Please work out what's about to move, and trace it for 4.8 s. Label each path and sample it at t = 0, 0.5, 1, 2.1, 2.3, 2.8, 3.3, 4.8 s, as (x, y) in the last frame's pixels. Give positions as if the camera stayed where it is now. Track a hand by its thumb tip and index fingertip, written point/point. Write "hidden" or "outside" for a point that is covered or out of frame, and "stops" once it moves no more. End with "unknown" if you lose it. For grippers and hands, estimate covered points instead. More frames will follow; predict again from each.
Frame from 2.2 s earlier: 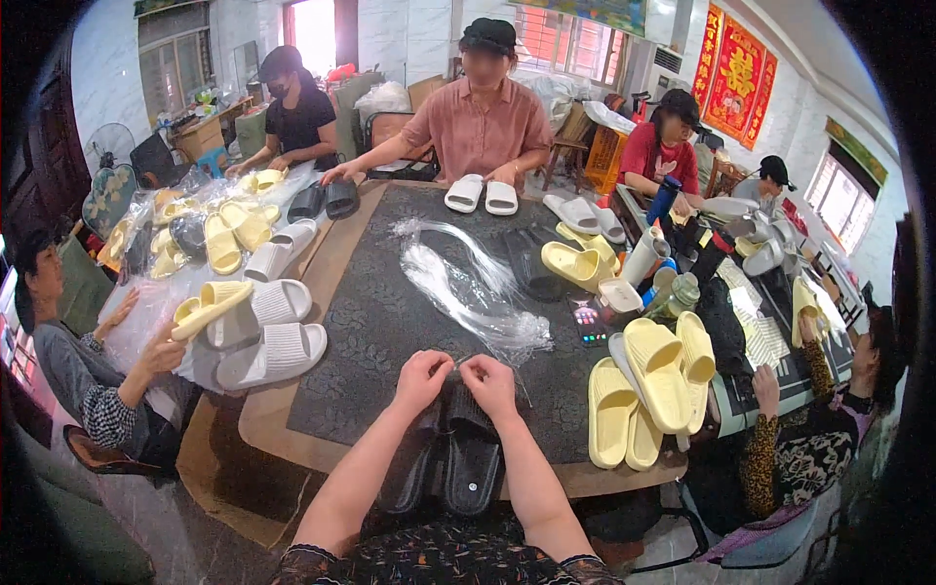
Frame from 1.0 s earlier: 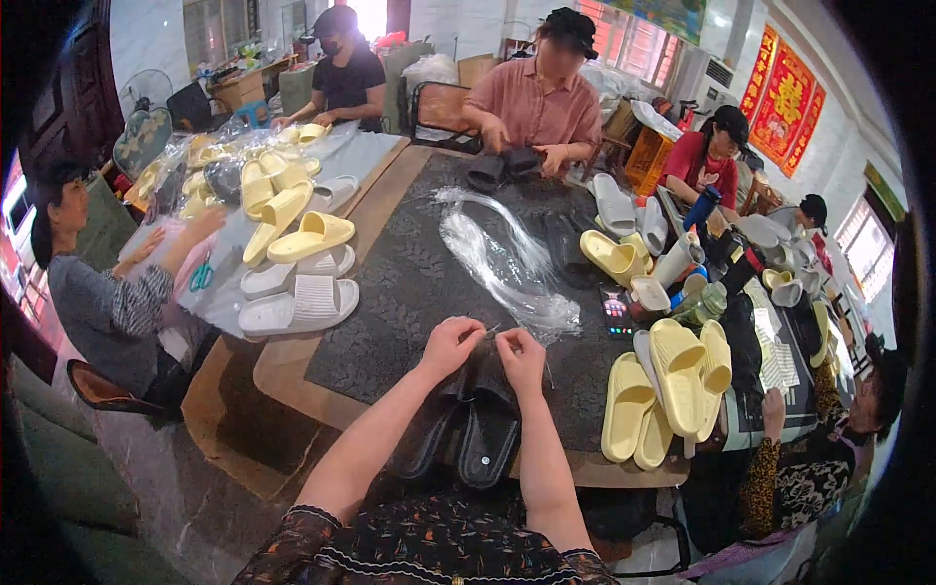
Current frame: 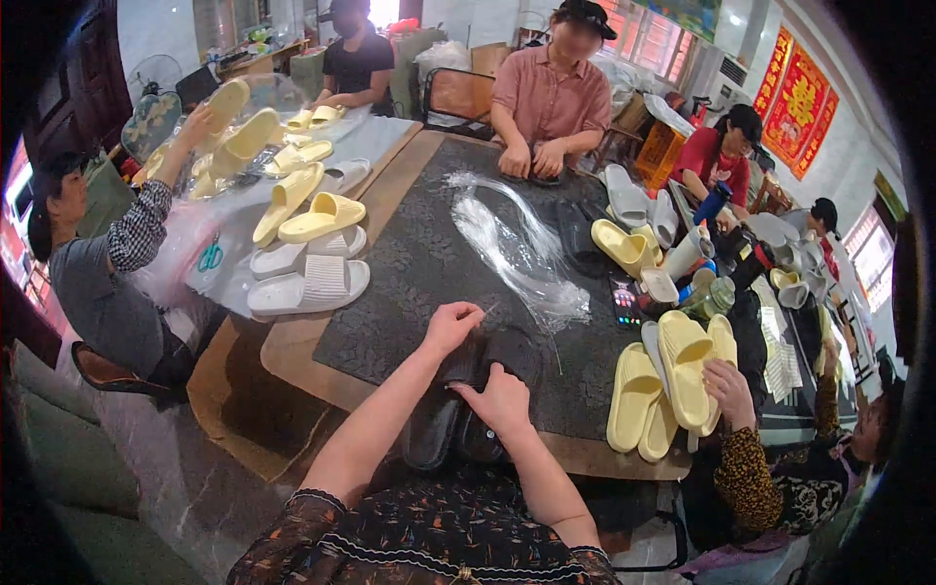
pair of black slippers: (471, 398) (471, 393) (467, 393) (684, 367) (679, 373) stops
pair of light grey slippers: (309, 271) (315, 269) (357, 302) (474, 396) (472, 397) (474, 396) (485, 389) (482, 383)
left hand: (480, 314)/(480, 316) (295, 274)/(279, 251) (353, 296)/(344, 288) (455, 407)/(452, 387) (443, 384)/(443, 377) (449, 371)/(451, 365) (497, 359)/(504, 348) (499, 344)/(497, 341)
right hand: (459, 385)/(492, 381) (472, 386)/(489, 380) (470, 386)/(484, 377) (662, 349)/(677, 339) (537, 377)/(539, 366) (469, 407)/(468, 400) (520, 333)/(518, 332) (518, 338)/(517, 338)

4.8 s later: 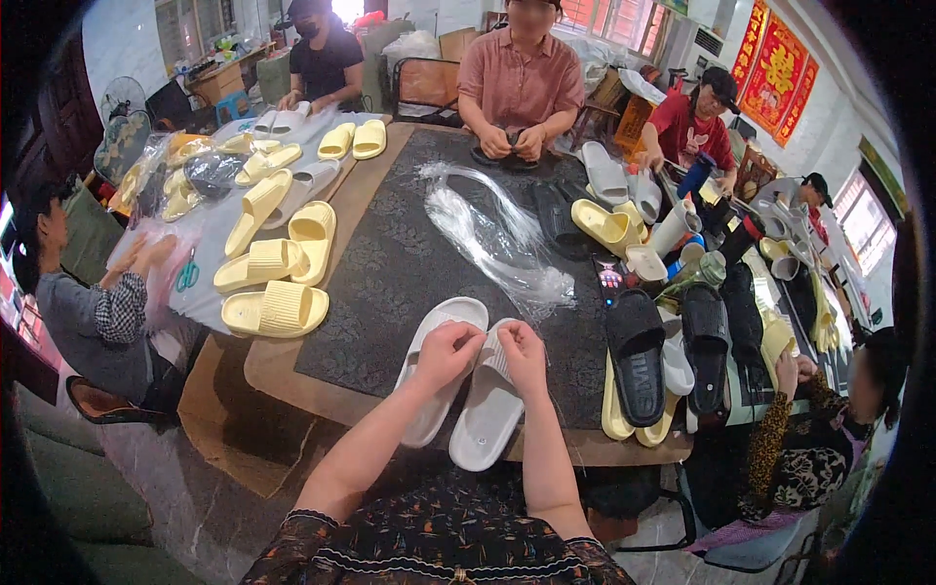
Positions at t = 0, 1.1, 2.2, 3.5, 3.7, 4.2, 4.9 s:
pair of light grey slippers: (467, 382) (469, 381) (465, 377) (508, 367) (613, 348) (606, 347) (559, 368)
pair of yellow slippers: (271, 288) (271, 288) (271, 288) (367, 373) (417, 378) (479, 381) (468, 401)
left hand: (480, 339)/(478, 337) (479, 337)/(477, 334) (366, 330)/(366, 312) (364, 371)/(355, 372) (410, 377)/(407, 371) (472, 402)/(469, 384) (461, 364)/(460, 349)
right hand: (501, 331)/(500, 331) (502, 330)/(502, 330) (462, 376)/(483, 382) (514, 398)/(530, 392) (619, 380)/(638, 369) (621, 367)/(635, 369) (571, 385)/(586, 385)

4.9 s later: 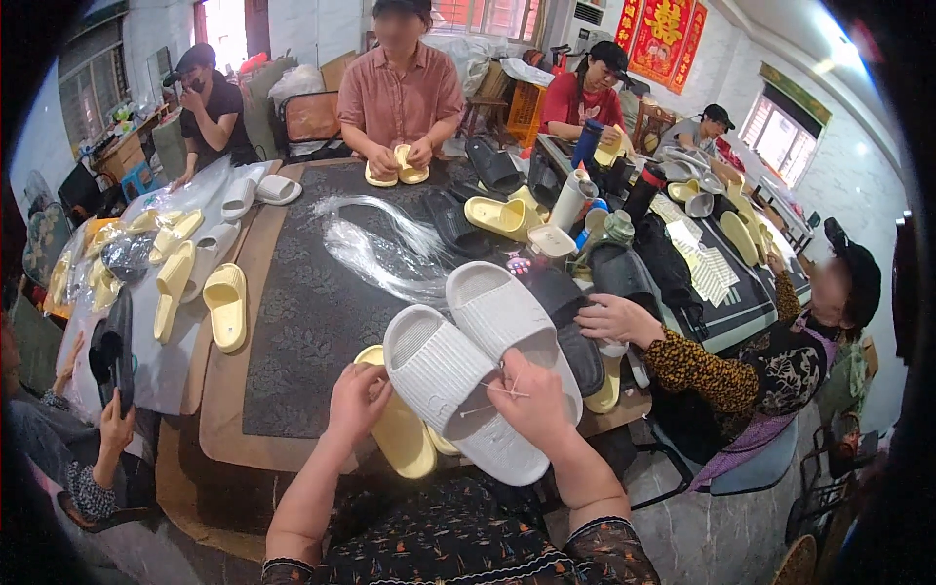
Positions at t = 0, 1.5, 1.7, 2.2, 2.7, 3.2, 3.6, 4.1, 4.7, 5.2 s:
pair of light grey slippers: (480, 366) (586, 321) stops
pair of yellow slippers: (405, 420) (416, 400) stops
left hand: (390, 387)/(386, 372) (405, 351)/(398, 348) (399, 334)/(399, 333) (391, 332)/(394, 330) (398, 339)/(398, 343) stops
right hand: (495, 379)/(510, 375) (498, 341)/(505, 330) (458, 345)/(460, 336) (408, 335)/(410, 332) stops

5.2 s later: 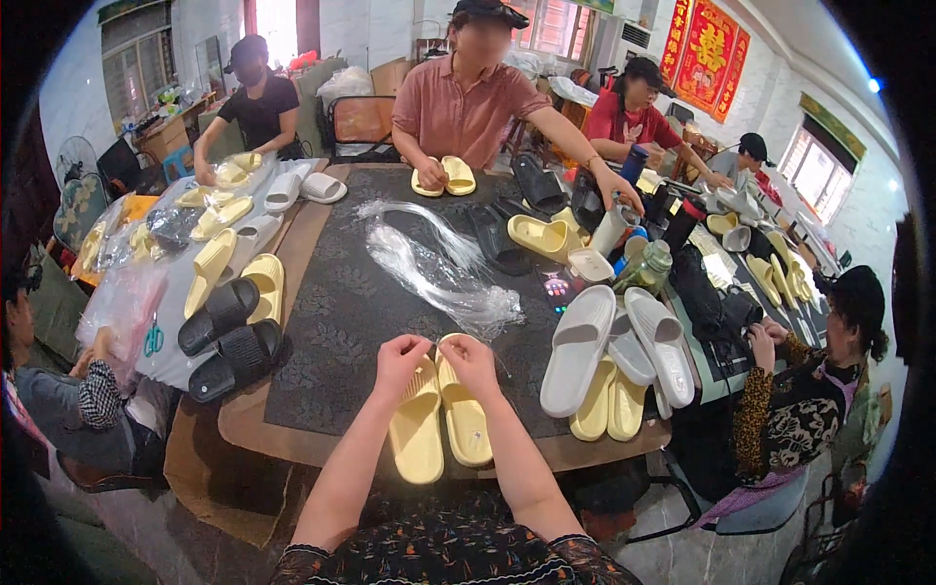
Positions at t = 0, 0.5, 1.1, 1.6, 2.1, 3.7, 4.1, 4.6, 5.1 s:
pair of yellow slippers: (442, 411) (442, 411) (442, 410) (442, 411) (439, 410) (440, 403) (439, 402) (443, 401) (488, 401)
pair of black slippers: (230, 339) (230, 339) (230, 339) (230, 339) (230, 339) (239, 336) (288, 385) (351, 405) (373, 424)
left hand: (430, 346)/(430, 346) (431, 346)/(431, 350) (432, 347)/(433, 347) (427, 344)/(428, 346) (428, 340)/(430, 341) (212, 346)/(197, 321) (266, 378)/(259, 378) (327, 424)/(326, 415) (354, 429)/(341, 424)
right hand: (443, 346)/(445, 345) (441, 347)/(443, 347) (442, 346)/(444, 344) (447, 343)/(448, 341) (453, 340)/(455, 334) (426, 398)/(443, 395) (430, 398)/(449, 397) (438, 399)/(451, 396) (482, 411)/(494, 406)

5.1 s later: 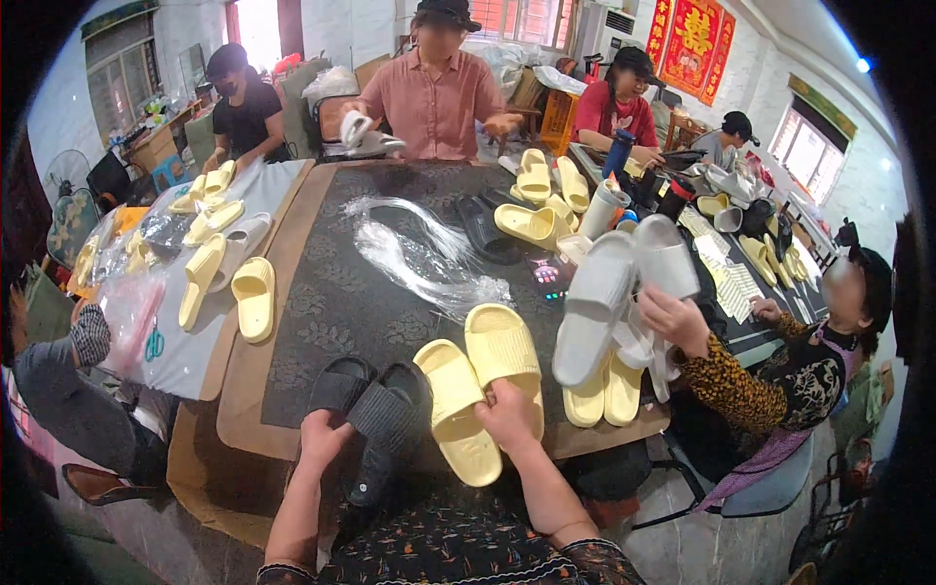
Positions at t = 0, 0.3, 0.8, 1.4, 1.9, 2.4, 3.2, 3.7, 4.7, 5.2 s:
pair of yellow slippers: (481, 390) (554, 351) (623, 322) (606, 330) stops
pair of black slippers: (369, 420) (374, 410) (427, 401) stops
left hand: (350, 426)/(337, 422) (366, 410)/(355, 416) (419, 412)/(411, 392) (408, 414)/(414, 407) (410, 371)/(407, 368) (413, 372)/(410, 369) stops
right hand: (476, 402)/(488, 395) (559, 361)/(570, 354) (622, 318)/(647, 304) (429, 398)/(429, 392) (432, 373)/(432, 369) (433, 371)/(434, 367) (435, 373)/(434, 371) stops

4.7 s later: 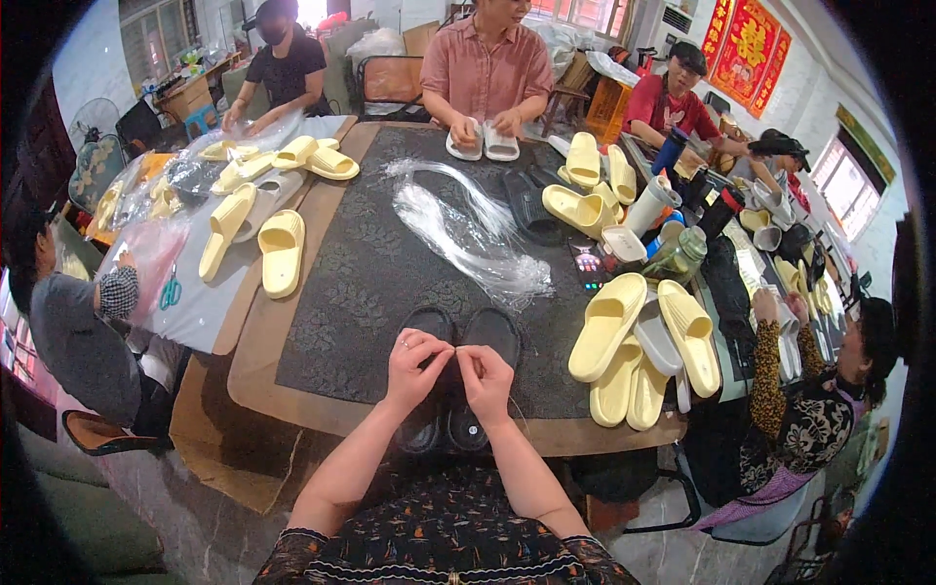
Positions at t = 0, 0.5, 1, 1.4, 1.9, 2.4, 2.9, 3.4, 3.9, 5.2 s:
pair of black slippers: (456, 377) (457, 378) (457, 379) (459, 377) (459, 381) (449, 378) (452, 378) (456, 378) (467, 394) (687, 298)
yellow slipper: (281, 253) (281, 253) (281, 253) (281, 253) (281, 253) (281, 253) (284, 255) (365, 341) (378, 348) (405, 369)
yellow slipper: (227, 230) (227, 230) (227, 230) (227, 230) (227, 230) (227, 230) (227, 230) (295, 272) (332, 296) (352, 338)
left hand: (448, 352)/(446, 348) (449, 352)/(445, 348) (448, 352)/(445, 348) (447, 350)/(443, 346) (447, 349)/(444, 346) (365, 300)/(334, 272) (303, 288)/(283, 275) (371, 403)/(349, 372) (343, 414)/(341, 373) (370, 364)/(367, 352)
right hand: (461, 352)/(461, 354) (461, 352)/(461, 352) (464, 351)/(466, 351) (484, 351)/(484, 350) (444, 384)/(475, 374) (445, 376)/(468, 381) (442, 375)/(466, 377) (445, 375)/(467, 376) (461, 395)/(481, 395) (530, 349)/(538, 336)

